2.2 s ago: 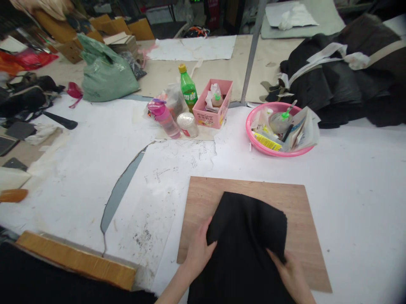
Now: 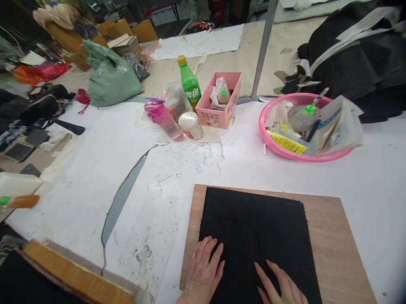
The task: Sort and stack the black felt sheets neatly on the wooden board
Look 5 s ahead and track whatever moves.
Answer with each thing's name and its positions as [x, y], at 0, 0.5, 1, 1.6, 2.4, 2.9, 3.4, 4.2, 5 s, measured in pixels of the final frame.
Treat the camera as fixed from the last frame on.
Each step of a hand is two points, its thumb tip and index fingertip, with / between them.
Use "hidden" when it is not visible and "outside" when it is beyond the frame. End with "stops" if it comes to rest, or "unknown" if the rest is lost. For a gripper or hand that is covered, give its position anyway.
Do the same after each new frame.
left hand: [218, 257]/[223, 244] [230, 268]/[236, 255] [226, 274]/[234, 254] [231, 275]/[233, 256] [233, 270]/[233, 256] [231, 271]/[233, 258] [229, 274]/[233, 263] [233, 257]/[238, 243] [232, 258]/[237, 244]

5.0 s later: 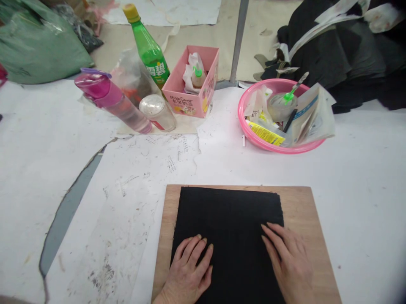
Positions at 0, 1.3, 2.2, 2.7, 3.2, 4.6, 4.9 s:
black felt sheet: [230, 247] [230, 251] [234, 249] [236, 248] [236, 249] [239, 248] [240, 248]
left hand: [209, 263]/[214, 248] [190, 238]/[188, 238] [187, 231]/[184, 231] [186, 228]/[182, 230] [186, 227]/[182, 231] [187, 227]/[187, 225] [188, 226]/[187, 226]
right hand: [268, 240]/[265, 225] [263, 249]/[269, 246] [277, 242]/[282, 241] unknown

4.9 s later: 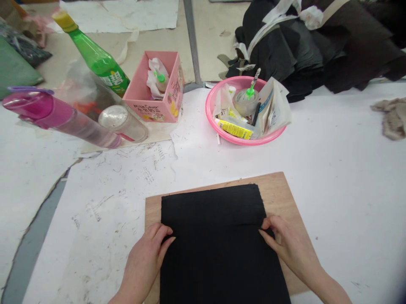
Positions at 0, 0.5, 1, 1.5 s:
left hand: [171, 236]/[171, 236] [171, 236]/[171, 236] [171, 236]/[176, 229] [171, 237]/[177, 241]
right hand: [263, 231]/[265, 231] [261, 230]/[261, 222] [264, 239]/[263, 240] [265, 246]/[265, 239]

